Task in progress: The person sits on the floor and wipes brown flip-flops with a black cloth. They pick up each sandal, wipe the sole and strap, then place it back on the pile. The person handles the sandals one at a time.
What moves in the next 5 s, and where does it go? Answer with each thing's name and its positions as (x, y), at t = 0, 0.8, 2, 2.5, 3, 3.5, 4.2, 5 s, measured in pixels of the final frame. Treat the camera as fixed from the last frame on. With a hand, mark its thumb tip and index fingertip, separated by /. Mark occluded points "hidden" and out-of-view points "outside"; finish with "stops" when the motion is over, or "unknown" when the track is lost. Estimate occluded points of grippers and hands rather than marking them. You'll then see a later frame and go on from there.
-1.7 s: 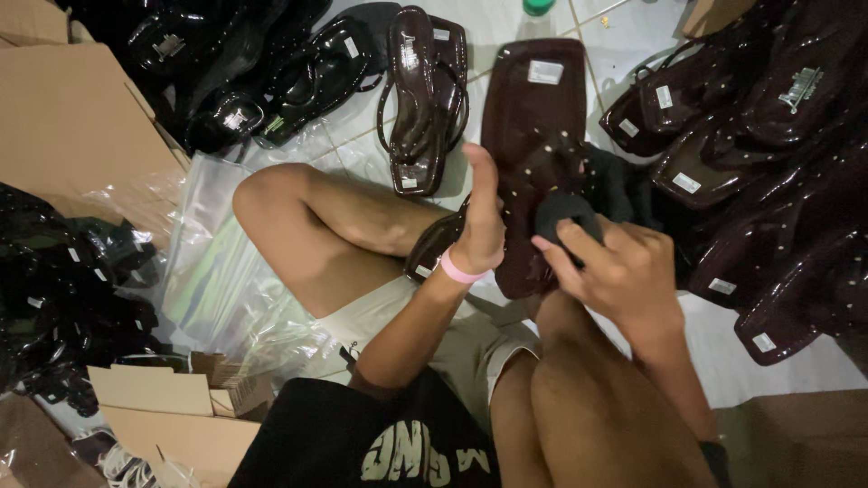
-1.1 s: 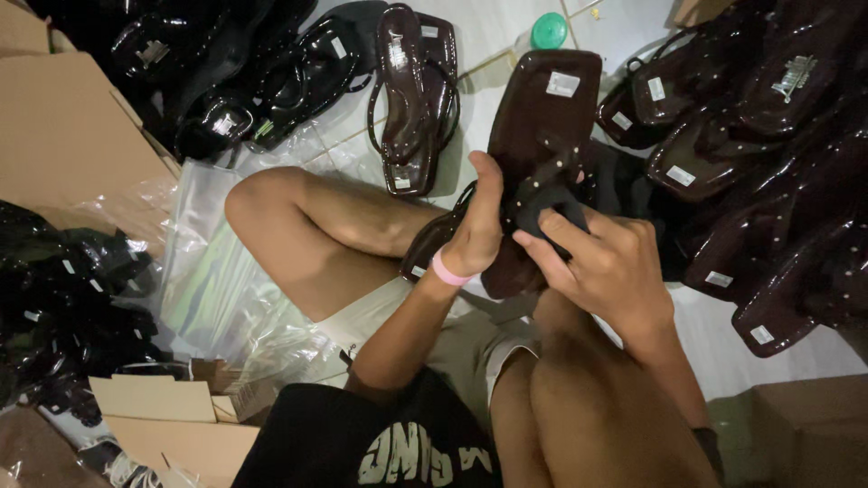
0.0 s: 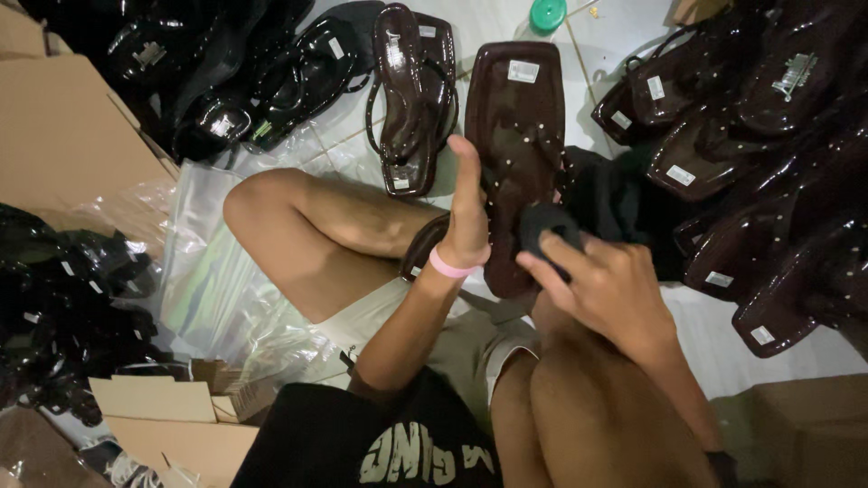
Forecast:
black cloth: (597, 210) (564, 192) (582, 211) (576, 216) (579, 216) (589, 195) (607, 204) (627, 258)
brown studded flip-flop: (519, 165) (864, 106) (330, 278) (333, 277) (332, 281) (418, 225) (520, 180) outside
glossy brown flip-flop: (426, 248) (426, 248) (439, 233) (434, 231) (426, 242) (455, 232) (455, 232) (647, 70)
left hand: (453, 140)/(545, 142) (839, 66)/(816, 31) (434, 279)/(413, 225) (447, 281)/(419, 221) (445, 286)/(419, 225) (444, 281)/(388, 204) (499, 248)/(464, 188) (660, 51)/outside
right hand: (523, 263)/(543, 239) (539, 232)/(549, 221) (497, 242)/(489, 215) (485, 264)/(474, 240) (484, 266)/(479, 238) (535, 234)/(536, 208) (578, 238)/(588, 224) (682, 328)/(692, 318)

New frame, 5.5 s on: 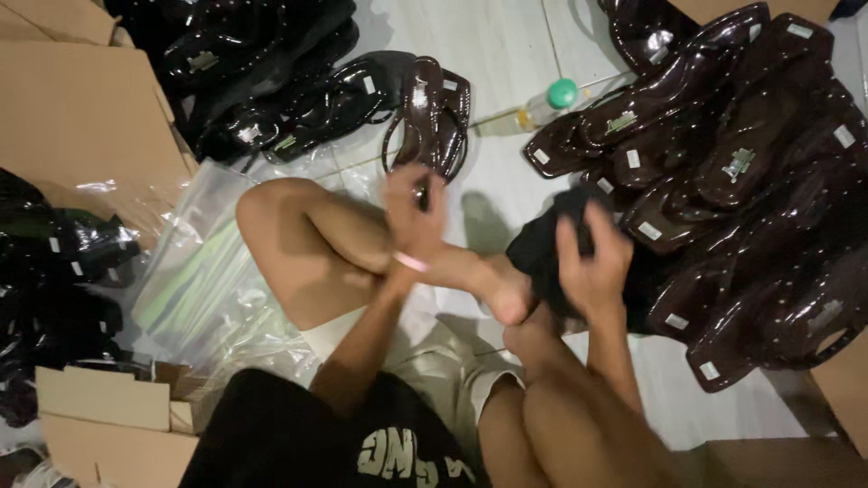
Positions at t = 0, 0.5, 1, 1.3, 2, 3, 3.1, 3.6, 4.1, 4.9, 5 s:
black cloth: (563, 251) (552, 206) (551, 214) (551, 212) (539, 213) (567, 244) (567, 245) (566, 239) (563, 237) (576, 233) (573, 229)
clear bottle with green cap: (545, 106) (536, 122) (578, 111) (603, 116) (536, 104) (548, 102) stops
glossy brown flip-flop: (420, 129) (415, 179) (412, 243) (415, 220) (440, 223) (443, 223) (443, 221) (443, 223) (443, 223) (439, 261) (439, 261)
glossy brown flip-flop: (454, 119) (454, 119) (454, 119) (454, 119) (454, 119) (454, 119) (454, 119) (454, 119) (454, 119) (454, 119) (448, 136)
left hand: (447, 179)/(427, 166) (439, 234)/(376, 172) (361, 262)/(342, 232) (358, 219)/(357, 195) (401, 201)/(383, 180) (409, 203)/(394, 182) (408, 202)/(393, 181) (407, 202)/(394, 183) (410, 202)/(394, 183) (389, 203)/(378, 204) (423, 196)/(393, 166)
right hand: (563, 223)/(583, 205) (534, 111)/(566, 101) (645, 95)/(677, 93) (666, 107)/(639, 103) (547, 119)/(565, 114) (465, 241)/(454, 218) (467, 247)/(456, 225) (468, 250)/(454, 228) (484, 259)/(474, 236) (479, 210)/(471, 182) (461, 185)/(455, 157)

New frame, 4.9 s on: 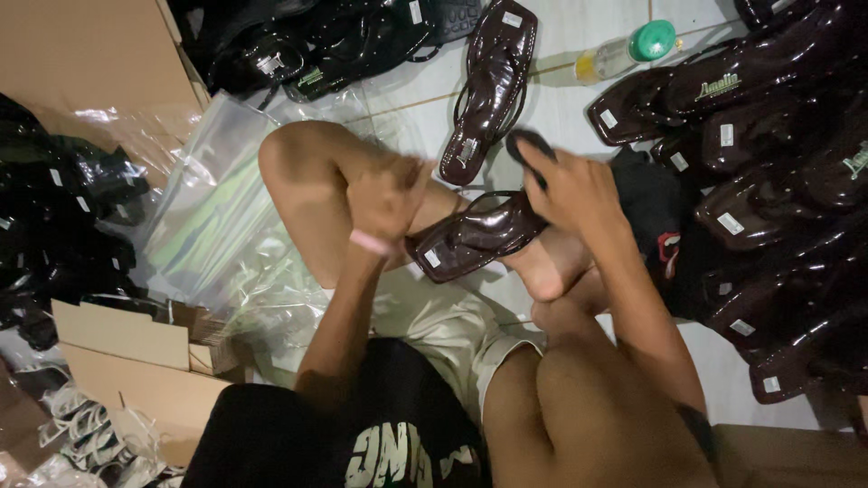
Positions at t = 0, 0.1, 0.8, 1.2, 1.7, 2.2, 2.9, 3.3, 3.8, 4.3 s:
black cloth: (640, 210) (635, 205) (640, 206) (632, 199) (634, 208) (624, 210) (661, 212) (650, 213) (639, 216) (722, 357)
glossy brown flip-flop: (481, 235) (481, 235) (481, 235) (481, 235) (481, 235) (481, 235) (484, 234) (484, 242) (484, 221) (759, 83)
glossy brown flip-flop: (490, 92) (488, 89) (501, 82) (494, 83) (492, 90) (455, 69) (569, 180) (554, 176) (530, 173) (786, 29)
left hand: (427, 168)/(414, 168) (467, 161)/(433, 124) (473, 172)/(451, 130) (473, 173)/(452, 135) (470, 179)/(450, 126) (484, 170)/(436, 110) (529, 242)/(513, 190) (529, 240)/(506, 192) (523, 244)/(501, 196) (836, 86)/outside
right hand: (528, 178)/(520, 145) (508, 149)/(503, 115) (495, 150)/(486, 123) (500, 139)/(494, 111) (520, 158)/(507, 131) (596, 190)/(607, 183) (661, 192)/(679, 179) (660, 190)/(673, 179) (655, 254)/(674, 249) outside

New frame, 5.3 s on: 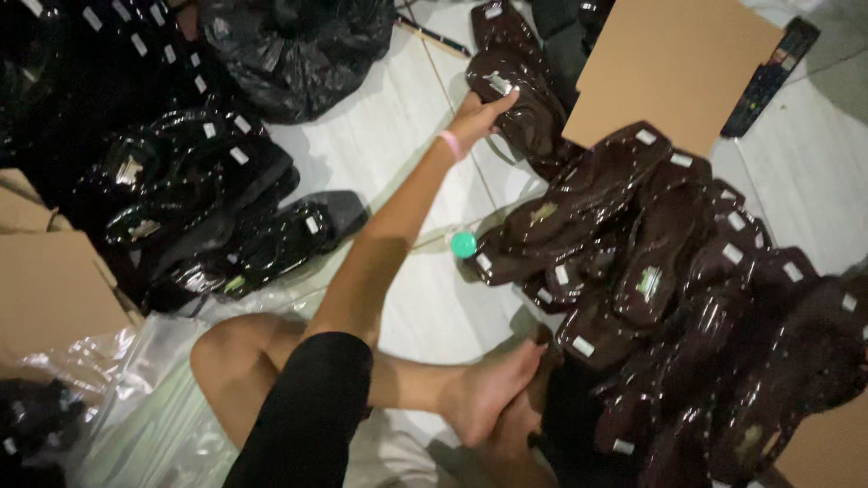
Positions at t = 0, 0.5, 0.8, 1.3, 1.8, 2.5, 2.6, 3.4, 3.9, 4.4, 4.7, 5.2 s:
black cloth: (576, 413) (575, 419) (580, 420) (538, 486) (443, 383) (476, 353) (485, 346) (473, 315) (500, 395) (439, 404) (449, 395) (453, 400)
clear bottle with green cap: (462, 244) (462, 244) (462, 244) (462, 244) (423, 264) (483, 246) (486, 243) (408, 258) (334, 304) stops
brown studded flip-flop: (505, 47) (464, 53) (294, 104) (381, 315) (228, 342) (301, 396) (315, 391) (351, 389) (345, 379) (367, 351) stops
brown studded flip-flop: (526, 108) (464, 125) (310, 210) (363, 405) (316, 417) stops
left hand: (514, 94)/(498, 91) (464, 88)/(437, 62) (304, 189)/(286, 151) (376, 370)/(402, 353) (243, 364)/(301, 326) (296, 425)/(349, 366) (317, 430)/(364, 367) (359, 460)/(393, 383) (342, 455)/(384, 380) (328, 369)/(398, 344) (336, 376)/(400, 343) (337, 376)/(397, 345)
right hand: (717, 430)/(730, 420) (694, 407)/(704, 396) (666, 407)/(673, 396) (552, 433)/(563, 409) (411, 265)/(422, 257) (511, 241)/(543, 231) (532, 238)/(542, 232) (427, 251)/(459, 246) (429, 277)/(436, 268) (395, 464)/(409, 439) (400, 438)/(420, 420) (398, 433)/(409, 410)

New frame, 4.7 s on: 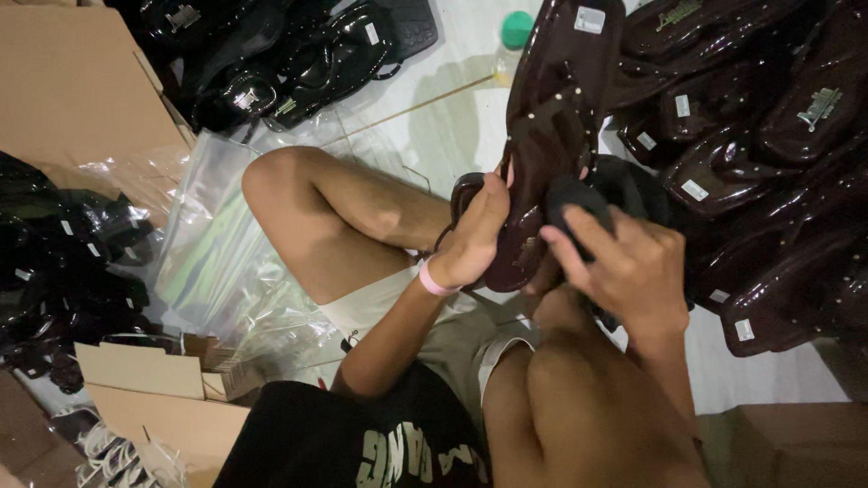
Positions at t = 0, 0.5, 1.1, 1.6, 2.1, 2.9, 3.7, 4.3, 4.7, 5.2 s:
black cloth: (604, 203) (612, 207) (624, 204) (592, 218) (596, 223) (610, 216) (623, 206) (634, 219) (636, 211) (629, 225)
brown studded flip-flop: (549, 136) (555, 128) (587, 137) (413, 98) (470, 84) stops
brown studded flip-flop: (467, 203) (467, 203) (467, 203) (467, 203) (464, 238) (532, 153) (594, 144) (591, 144) (612, 154) (545, 206)
left hand: (486, 171)/(550, 140) (482, 174)/(539, 146) (518, 211)/(542, 173) (428, 121)/(406, 98) (458, 230)/(458, 191) (489, 220)/(482, 164) (547, 240)/(530, 171) (542, 232)/(526, 166) (553, 244)/(542, 173) (491, 255)/(505, 199)
right hand: (538, 247)/(564, 230) (539, 241)/(555, 218) (548, 214)/(561, 189) (592, 252)/(609, 252) (585, 241)/(595, 233) (622, 231)/(635, 240) (571, 230)/(580, 212) (582, 260)/(580, 243) (589, 234)/(599, 219) (639, 251)/(654, 242)

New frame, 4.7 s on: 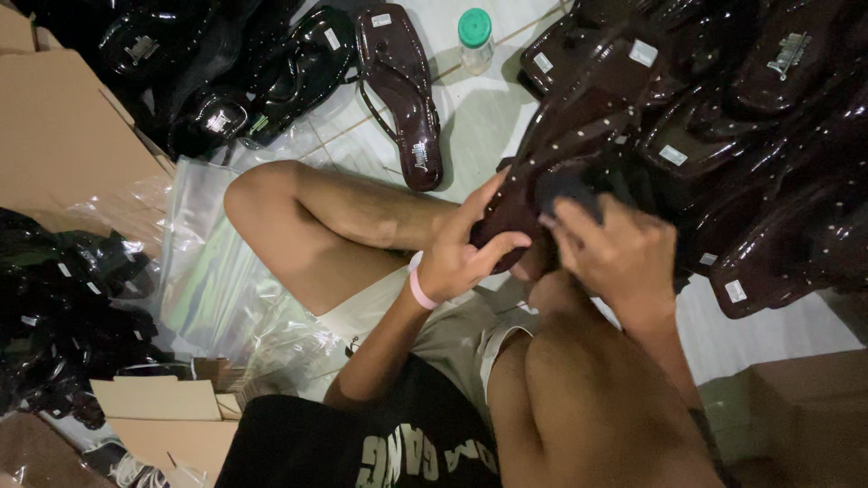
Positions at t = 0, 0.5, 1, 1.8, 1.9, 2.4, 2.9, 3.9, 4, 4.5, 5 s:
black cloth: (604, 192) (600, 208) (577, 191) (590, 211) (589, 209) (590, 206) (604, 214) (577, 202) (580, 202) (593, 192) (600, 194)
brown studded flip-flop: (401, 98) (401, 98) (401, 98) (401, 98) (378, 60) hidden outside outside stops
brown studded flip-flop: (572, 138) (513, 198) (402, 199) (427, 129) (430, 128) (355, 191) (732, 51) (720, 9) stops
left hand: (523, 237)/(502, 167) (462, 255)/(467, 198) (428, 190)/(361, 147) (397, 112)/(376, 90) (404, 98)/(378, 83) (362, 177)/(348, 146) (764, 38)/outside outside outside outside outside
right hand: (561, 221)/(569, 205) (614, 233)/(626, 222) (564, 235)/(581, 223) (557, 229)/(572, 215) (557, 226)/(572, 212) (553, 220)/(569, 204) (566, 220)/(580, 207) (568, 237)/(578, 219) stops

